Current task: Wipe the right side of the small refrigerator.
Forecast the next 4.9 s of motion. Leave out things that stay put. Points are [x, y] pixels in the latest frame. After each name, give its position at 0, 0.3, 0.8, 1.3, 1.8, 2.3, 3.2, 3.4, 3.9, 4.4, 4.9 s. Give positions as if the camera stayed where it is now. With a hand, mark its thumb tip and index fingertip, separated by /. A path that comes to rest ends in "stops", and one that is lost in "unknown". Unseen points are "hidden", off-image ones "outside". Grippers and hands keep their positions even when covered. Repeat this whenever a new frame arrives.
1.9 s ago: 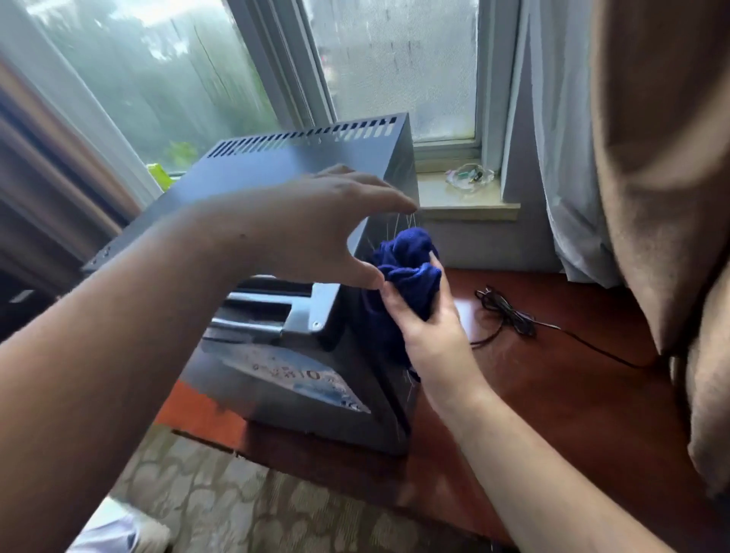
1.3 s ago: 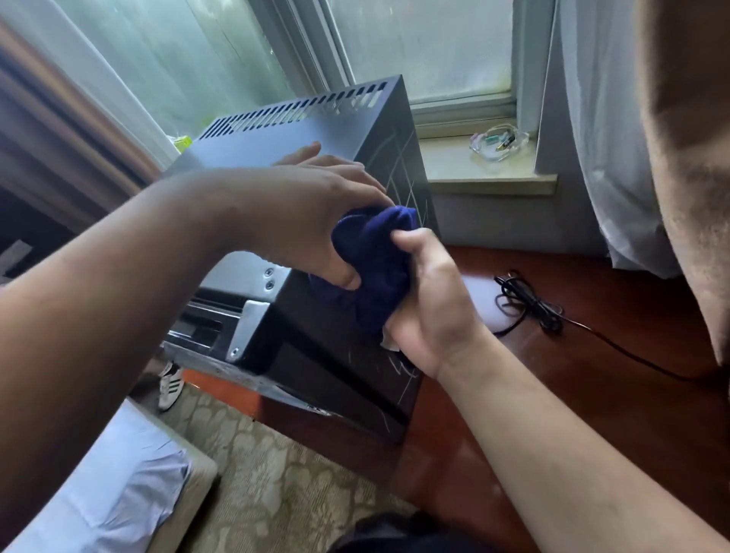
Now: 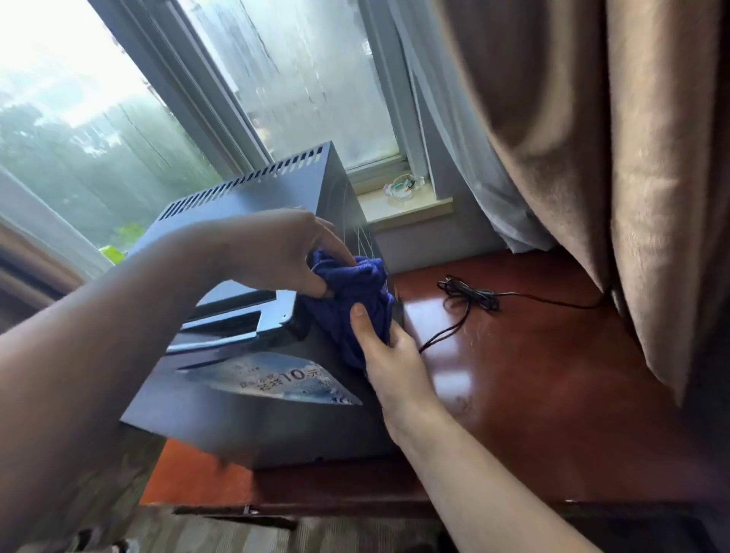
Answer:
blue cleaning cloth: [351, 299] [347, 256] [355, 179] [363, 214] [385, 282] [381, 316] [416, 404] [413, 407] [366, 350] [365, 364] [415, 416]
left hand: [330, 291]/[361, 272] [331, 246]/[353, 234] [342, 163]/[349, 160] [353, 209]/[356, 198] [388, 309]/[367, 286] [386, 335]/[405, 348] [418, 430]/[423, 425] [414, 436]/[420, 430] [373, 384]/[378, 376] [387, 408]/[388, 390] [420, 447]/[419, 444]
right hand: [347, 305]/[339, 311] [350, 265]/[342, 276] [355, 181]/[371, 165] [370, 208]/[356, 209] [381, 287]/[364, 284] [385, 309]/[371, 305] [427, 403]/[410, 398] [424, 410]/[407, 407] [374, 351]/[383, 365] [381, 359]/[392, 369] [425, 413]/[409, 411]

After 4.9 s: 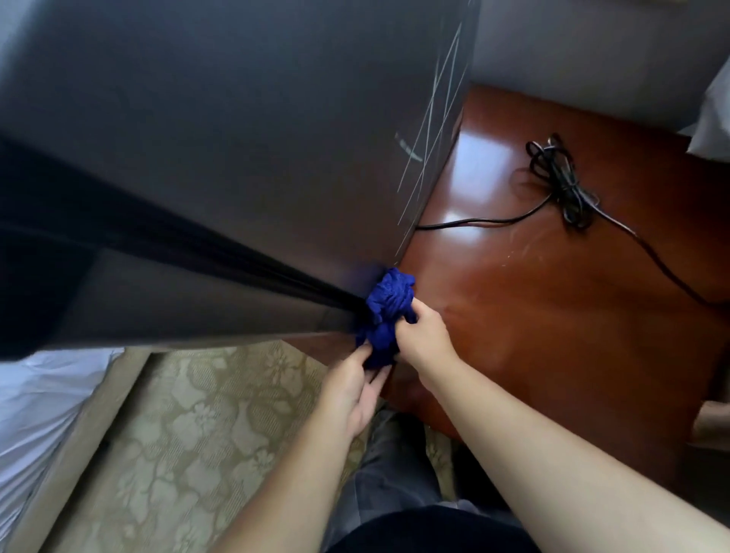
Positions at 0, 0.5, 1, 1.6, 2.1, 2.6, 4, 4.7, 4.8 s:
blue cleaning cloth: [386, 311] [406, 191] [393, 26] [415, 244] outside [430, 211] outside [492, 35] [475, 95]
left hand: [372, 344]/[375, 334] [391, 247]/[419, 234] [391, 155]/[451, 131] [416, 273]/[411, 267] outside [433, 248]/[431, 241] outside [466, 131]/[466, 109] [456, 167]/[458, 147]
right hand: [397, 321]/[381, 307] [421, 190]/[408, 186] [414, 51]/[390, 66] [429, 224]/[398, 246] outside [412, 213]/[402, 235] outside [469, 40]/[462, 79] [457, 92]/[449, 125]

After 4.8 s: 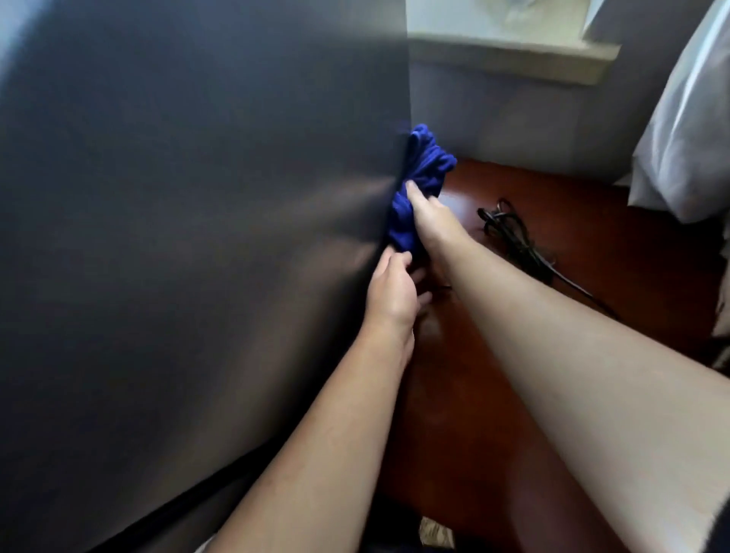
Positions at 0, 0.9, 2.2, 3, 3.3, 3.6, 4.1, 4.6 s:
blue cleaning cloth: [417, 182] [364, 373] [394, 521] [337, 495] [250, 540] outside outside outside
left hand: [408, 257]/[408, 233] [357, 442]/[377, 426] outside [299, 514]/[311, 496] outside/[299, 525] outside outside outside
right hand: [400, 180]/[400, 203] [347, 374]/[353, 390] [400, 501]/[390, 483] outside/[357, 535] outside/[213, 552] unknown

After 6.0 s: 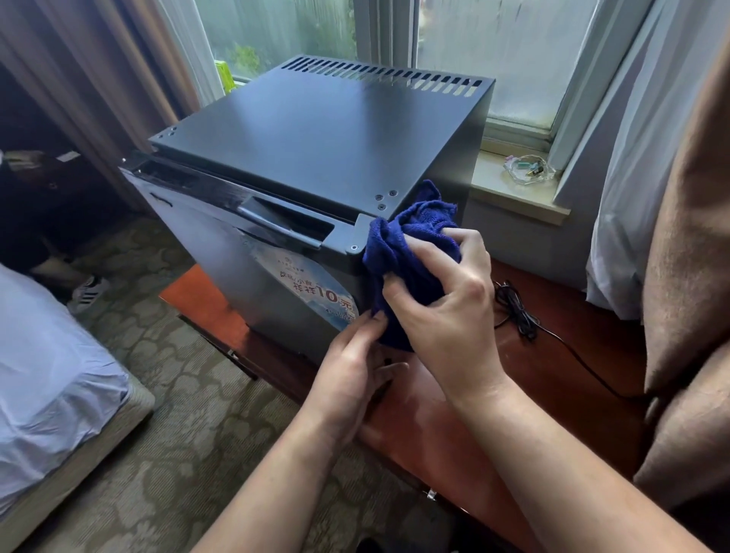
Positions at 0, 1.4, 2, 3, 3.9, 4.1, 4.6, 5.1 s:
blue cleaning cloth: [409, 260] [393, 371] [410, 429] [447, 299] [448, 257] [417, 294] [268, 392] [216, 335]
left hand: [384, 315]/[405, 308] [377, 392]/[392, 399] [387, 437]/[394, 442] [452, 309]/[454, 300] [448, 299]/[460, 288] [416, 346]/[430, 330] [245, 426]/[256, 390] [188, 335]/[215, 320]
right hand: [390, 271]/[394, 237] [386, 367]/[382, 345] [416, 420]/[414, 412] [447, 292]/[442, 283] [440, 270]/[434, 250] [407, 304]/[411, 277] [277, 393]/[282, 363] [225, 325]/[239, 300]

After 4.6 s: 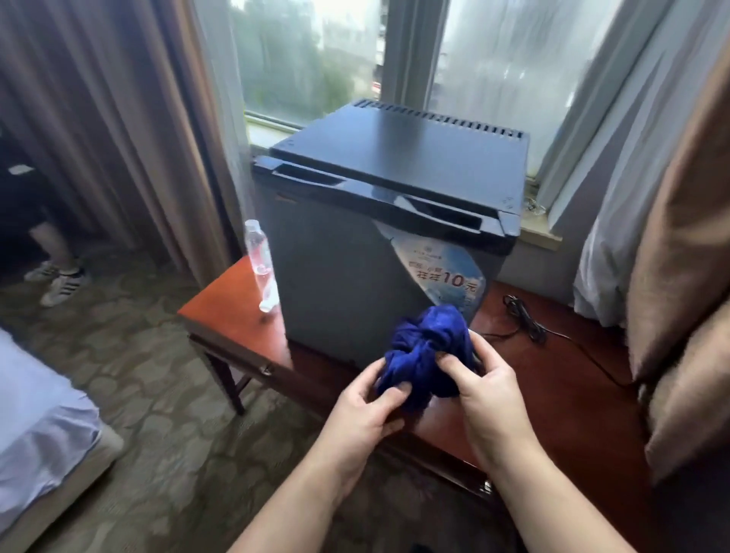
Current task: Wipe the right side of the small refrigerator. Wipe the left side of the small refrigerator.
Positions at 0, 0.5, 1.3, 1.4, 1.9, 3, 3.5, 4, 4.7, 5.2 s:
blue cleaning cloth: [427, 355] [347, 317] [217, 217] [206, 207] [224, 238] [246, 249] [284, 248] [293, 265] [292, 292] [280, 226]
left hand: [409, 386]/[408, 357] [335, 313]/[329, 309] [195, 204]/[224, 215] [181, 192]/[214, 205] [212, 231]/[233, 235] [244, 238]/[252, 243] [291, 239]/[292, 248] [304, 262]/[298, 266] [302, 286]/[302, 291] [292, 217]/[291, 228]
right hand: [435, 355]/[440, 328] [362, 306]/[362, 287] [219, 213]/[231, 216] [211, 202]/[229, 213] [224, 241]/[237, 236] [237, 254]/[252, 255] [279, 244]/[288, 249] [293, 261]/[296, 270] [297, 291]/[297, 298] [271, 226]/[282, 231]

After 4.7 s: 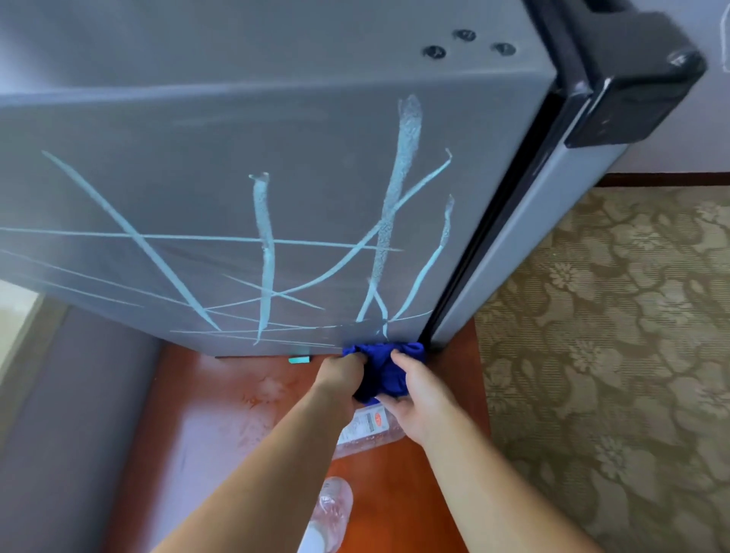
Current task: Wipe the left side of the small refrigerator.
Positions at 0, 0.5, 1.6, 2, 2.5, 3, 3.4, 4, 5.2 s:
blue cleaning cloth: [382, 369] [387, 338] [379, 266] [43, 233] outside outside [198, 282] [425, 297] [32, 310]
left hand: [364, 359]/[365, 362] [353, 322]/[362, 331] [311, 258]/[305, 214] outside/[53, 216] outside outside [161, 270]/[189, 261] [376, 297]/[387, 295] [16, 340]/outside
right hand: [385, 351]/[384, 358] [419, 335]/[401, 323] [481, 288]/[505, 183] [149, 245]/[77, 107] outside outside [290, 282]/[250, 191] [466, 286]/[482, 290] [49, 312]/[88, 302]

